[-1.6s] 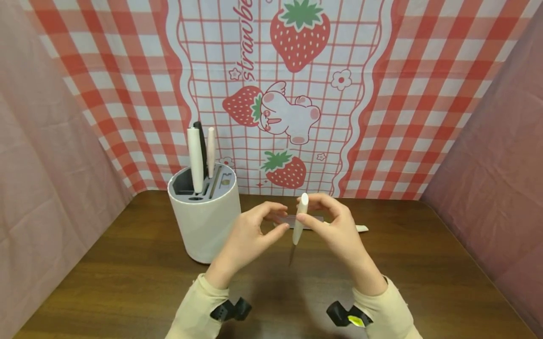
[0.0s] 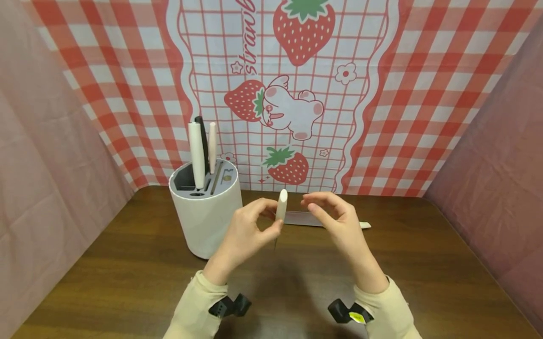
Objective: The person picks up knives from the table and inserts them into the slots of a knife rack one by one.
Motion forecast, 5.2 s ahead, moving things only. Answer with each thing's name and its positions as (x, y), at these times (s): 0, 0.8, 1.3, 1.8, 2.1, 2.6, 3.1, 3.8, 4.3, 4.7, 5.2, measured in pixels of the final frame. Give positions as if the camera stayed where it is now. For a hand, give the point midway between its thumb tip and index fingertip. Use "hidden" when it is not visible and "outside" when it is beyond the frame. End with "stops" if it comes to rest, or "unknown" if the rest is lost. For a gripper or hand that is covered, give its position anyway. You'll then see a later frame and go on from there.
small white-handled paring knife: (280, 220) (265, 211) (255, 205) (238, 193) (231, 186) (217, 178) (198, 173) (177, 168) (178, 170) (180, 173) (190, 173)
left hand: (286, 215) (269, 205) (256, 200) (240, 190) (231, 182) (217, 174) (195, 166) (173, 164) (176, 166) (180, 169) (191, 169)
right hand: (312, 202) (323, 198) (333, 195) (338, 201) (344, 204) (348, 209) (349, 214) (351, 219) (352, 222) (358, 224) (364, 226)

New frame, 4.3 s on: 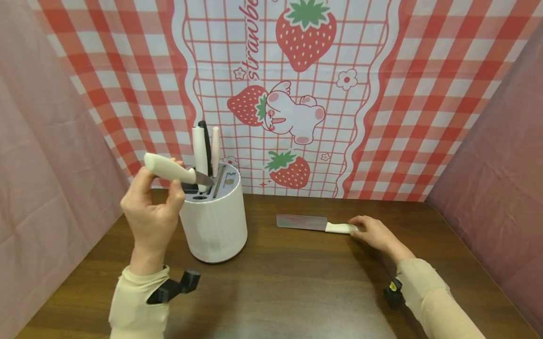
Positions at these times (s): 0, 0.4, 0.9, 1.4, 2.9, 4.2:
small white-handled paring knife: (182, 173) (185, 176) (195, 176) (199, 175) (206, 177) (206, 178)
left hand: (181, 169) (184, 172) (195, 172) (199, 172) (208, 174) (205, 178)
right hand: (354, 226) (359, 228) (365, 230) (365, 231) (368, 228) (364, 210)

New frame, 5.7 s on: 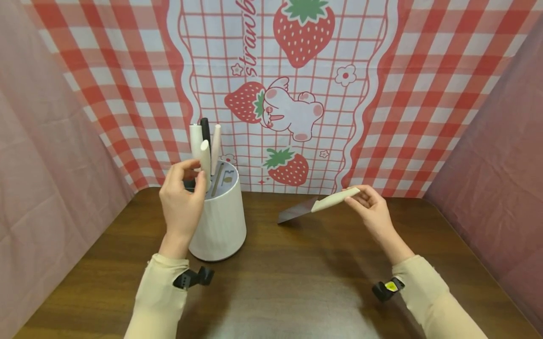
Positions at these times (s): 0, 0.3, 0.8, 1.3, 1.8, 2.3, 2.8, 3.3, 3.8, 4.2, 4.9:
white-handled cleaver with rectangular blade: (316, 205) (316, 205) (313, 203) (312, 202) (312, 202) (309, 206) (310, 209) (307, 216) (300, 221) (297, 222) (296, 224)
left hand: (206, 166) (210, 165) (213, 170) (223, 174) (243, 185) (260, 193) (274, 200) (293, 206) (305, 212) stops
right hand: (351, 194) (351, 193) (347, 189) (343, 186) (341, 183) (331, 182) (323, 183) (318, 182) (311, 184) stops

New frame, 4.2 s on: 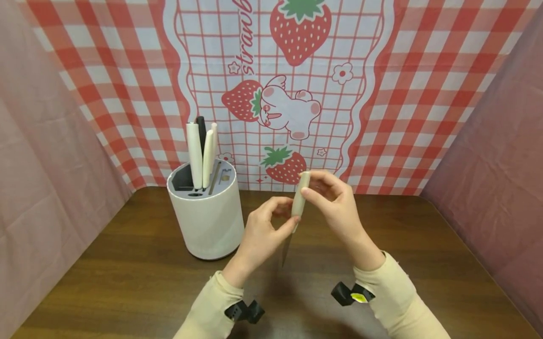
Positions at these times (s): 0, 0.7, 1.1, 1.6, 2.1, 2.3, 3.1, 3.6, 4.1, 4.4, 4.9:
white-handled cleaver with rectangular blade: (294, 219) (293, 221) (292, 222) (285, 219) (266, 212) (252, 202) (218, 171) (192, 160) (174, 154) (168, 153) (174, 154)
left hand: (301, 210) (302, 212) (300, 213) (292, 208) (272, 200) (259, 191) (222, 164) (194, 155) (174, 149) (168, 150) (174, 146)
right hand: (307, 183) (307, 185) (313, 185) (317, 193) (314, 200) (306, 201) (288, 203) (272, 204) (252, 206) (244, 208) (242, 208)

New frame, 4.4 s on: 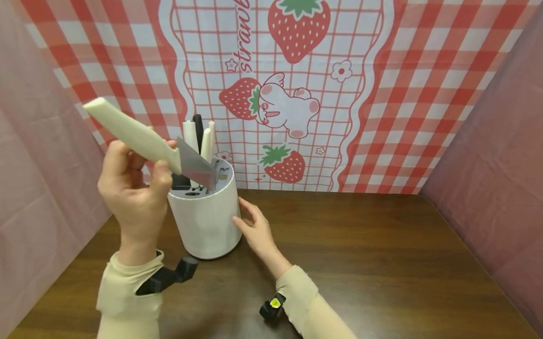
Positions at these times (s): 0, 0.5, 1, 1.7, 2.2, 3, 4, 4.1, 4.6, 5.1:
white-handled cleaver with rectangular blade: (163, 153) (169, 153) (183, 155) (198, 161) (204, 166) (210, 176) stops
left hand: (163, 150) (169, 145) (184, 148) (202, 153) (209, 159) (213, 167) (210, 172) (209, 173) (214, 182) (233, 191)
right hand: (242, 207) (240, 207) (240, 207) (240, 207) (240, 207) (240, 208) (240, 209) (240, 209) (242, 213) (262, 213)

